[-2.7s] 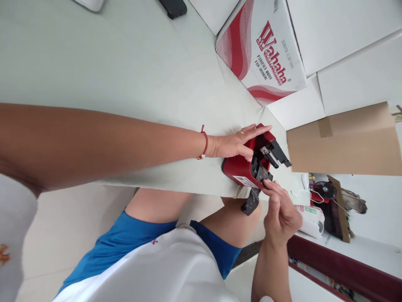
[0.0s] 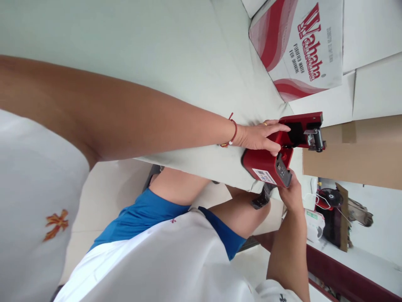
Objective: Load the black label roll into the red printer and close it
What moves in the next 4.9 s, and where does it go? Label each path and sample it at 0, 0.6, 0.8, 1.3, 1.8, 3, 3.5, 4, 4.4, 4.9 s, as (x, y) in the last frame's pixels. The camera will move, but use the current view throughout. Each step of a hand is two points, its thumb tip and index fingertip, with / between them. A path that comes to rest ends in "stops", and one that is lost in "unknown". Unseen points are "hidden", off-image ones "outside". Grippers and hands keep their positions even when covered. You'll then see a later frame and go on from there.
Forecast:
black label roll: (266, 193) (266, 193) (267, 189) (265, 190) (291, 152) (285, 176) (285, 176) (283, 175) (285, 179) (284, 168)
left hand: (272, 154)/(287, 131) (270, 153)/(288, 131) (271, 153)/(289, 131) (272, 153)/(288, 131) (271, 152)/(295, 124) (271, 151)/(296, 119) (272, 152)/(288, 147) unknown
right hand: (274, 178)/(277, 170) (280, 183)/(280, 180) (281, 180)/(284, 174) (275, 188)/(275, 183) (290, 161)/(290, 150) (324, 147)/(314, 139) (295, 173)/(288, 160) (293, 178)/(291, 163) (303, 185)/(294, 174) (274, 154)/(268, 150)

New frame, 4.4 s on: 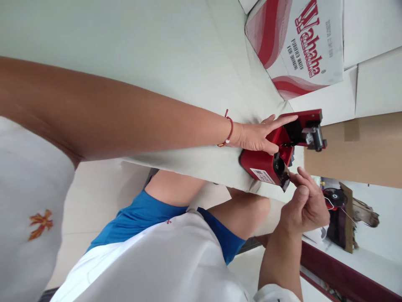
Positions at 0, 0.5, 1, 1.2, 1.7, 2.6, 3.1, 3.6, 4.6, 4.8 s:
black label roll: hidden hidden hidden hidden hidden (316, 210) (284, 147) (283, 147) (286, 155) (286, 155)
black label roll: (285, 179) (284, 167) (303, 190) (266, 188) (260, 189) stops
left hand: (271, 154)/(291, 119) (272, 154)/(287, 128) stops
right hand: (303, 185)/(294, 174) (274, 153)/(268, 149) (301, 189)/(301, 183) (277, 178)/(277, 171) unknown

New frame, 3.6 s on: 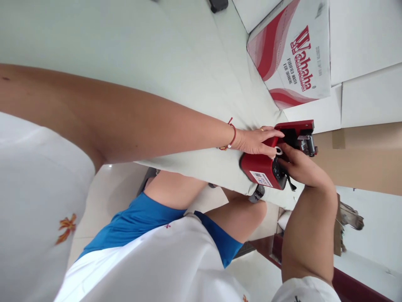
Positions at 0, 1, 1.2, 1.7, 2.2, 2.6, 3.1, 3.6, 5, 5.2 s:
red label printer with black lid: (266, 161) (267, 161) (266, 160) (266, 161) (265, 158) (269, 156) (274, 156) (280, 161) (269, 160) (270, 161)
black label roll: (279, 153) (282, 160) (282, 160) (280, 164) (275, 169) (275, 168) (274, 158) (273, 176) (282, 183) (279, 182)
left hand: (273, 157)/(282, 137) (272, 156)/(282, 137) (272, 156)/(282, 137) (272, 156)/(284, 135) (268, 155)/(285, 132) (265, 156)/(289, 129) (305, 135)/(310, 130) (281, 158)/(279, 163) (277, 165)/(272, 140) (278, 161)/(265, 136)
right hand: (275, 159)/(270, 150) (274, 162)/(270, 157) (274, 162)/(268, 157) (272, 156)/(265, 149) (269, 186)/(277, 174) (268, 187)/(274, 176) (264, 187)/(272, 176) (265, 194)/(273, 184) (299, 180)/(294, 175) (283, 186)/(281, 180)

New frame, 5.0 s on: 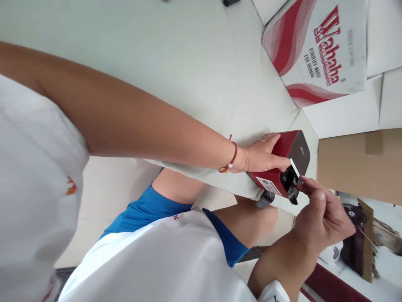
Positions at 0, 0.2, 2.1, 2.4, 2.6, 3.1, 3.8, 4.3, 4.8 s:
red label printer with black lid: (280, 164) (281, 165) hidden (276, 178) (276, 177) (280, 170) (274, 165) stops
black label roll: (266, 198) (266, 198) (266, 198) (266, 198) (266, 198) (266, 198) (289, 165) (290, 160) (288, 173)
left hand: (288, 169)/(286, 141) (289, 165)/(278, 136) unknown
right hand: (315, 189)/(308, 182) (295, 194)/(292, 187) unknown

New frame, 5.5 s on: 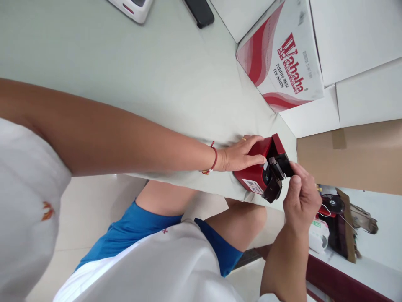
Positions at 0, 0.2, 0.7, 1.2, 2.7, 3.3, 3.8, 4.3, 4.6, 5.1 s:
red label printer with black lid: (261, 167) (262, 166) (262, 167) (263, 166) (263, 165) (264, 165) (264, 165) (263, 165) (264, 163) (268, 164)
black label roll: hidden hidden hidden hidden (279, 179) (279, 179) (280, 182) (323, 207) (271, 167) (276, 167)
black label roll: (272, 188) (272, 188) (271, 183) (272, 180) (323, 188) (254, 199) stops
left hand: (266, 161)/(266, 143) (270, 158)/(277, 145) (264, 168)/(271, 161) (268, 163)/(263, 146) (260, 162)/(260, 146) (262, 163)/(260, 146) (263, 163)/(260, 147) (262, 163)/(260, 147) (262, 162)/(260, 147) (263, 177)/(276, 162)
right hand: (293, 178)/(289, 163) (287, 181)/(278, 168) (281, 179)/(273, 169) (265, 199)/(267, 186) (310, 192)/(307, 185) (282, 177)/(282, 177) (280, 172)/(277, 176) (318, 194)/(311, 206) (267, 164)/(266, 163) (271, 171)/(261, 157)

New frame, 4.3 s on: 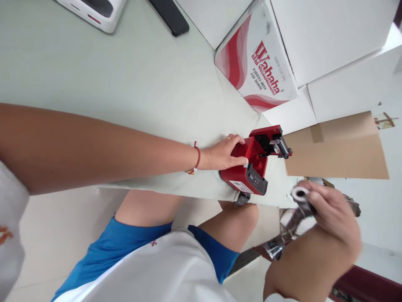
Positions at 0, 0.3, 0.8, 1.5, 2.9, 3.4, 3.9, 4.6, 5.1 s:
black label roll: (301, 198) (255, 166) (260, 165) (258, 185) (258, 184) (258, 184) (255, 185) (254, 184) (257, 183)
left hand: (247, 162)/(245, 147) (247, 161)/(245, 147) (248, 175)/(259, 160) (237, 192)/(253, 198) (241, 161)/(261, 160) (236, 163)/(258, 164) (235, 160)/(249, 169) (230, 160)/(247, 167) (229, 162)/(247, 165)
right hand: (298, 186)/(294, 198) (253, 163)/(253, 162) (258, 169)/(247, 157) (304, 150)/(303, 139) (270, 178)/(260, 168) (268, 177)/(260, 169) (259, 196)/(252, 186) (258, 196)/(252, 187) (268, 169)/(263, 163)

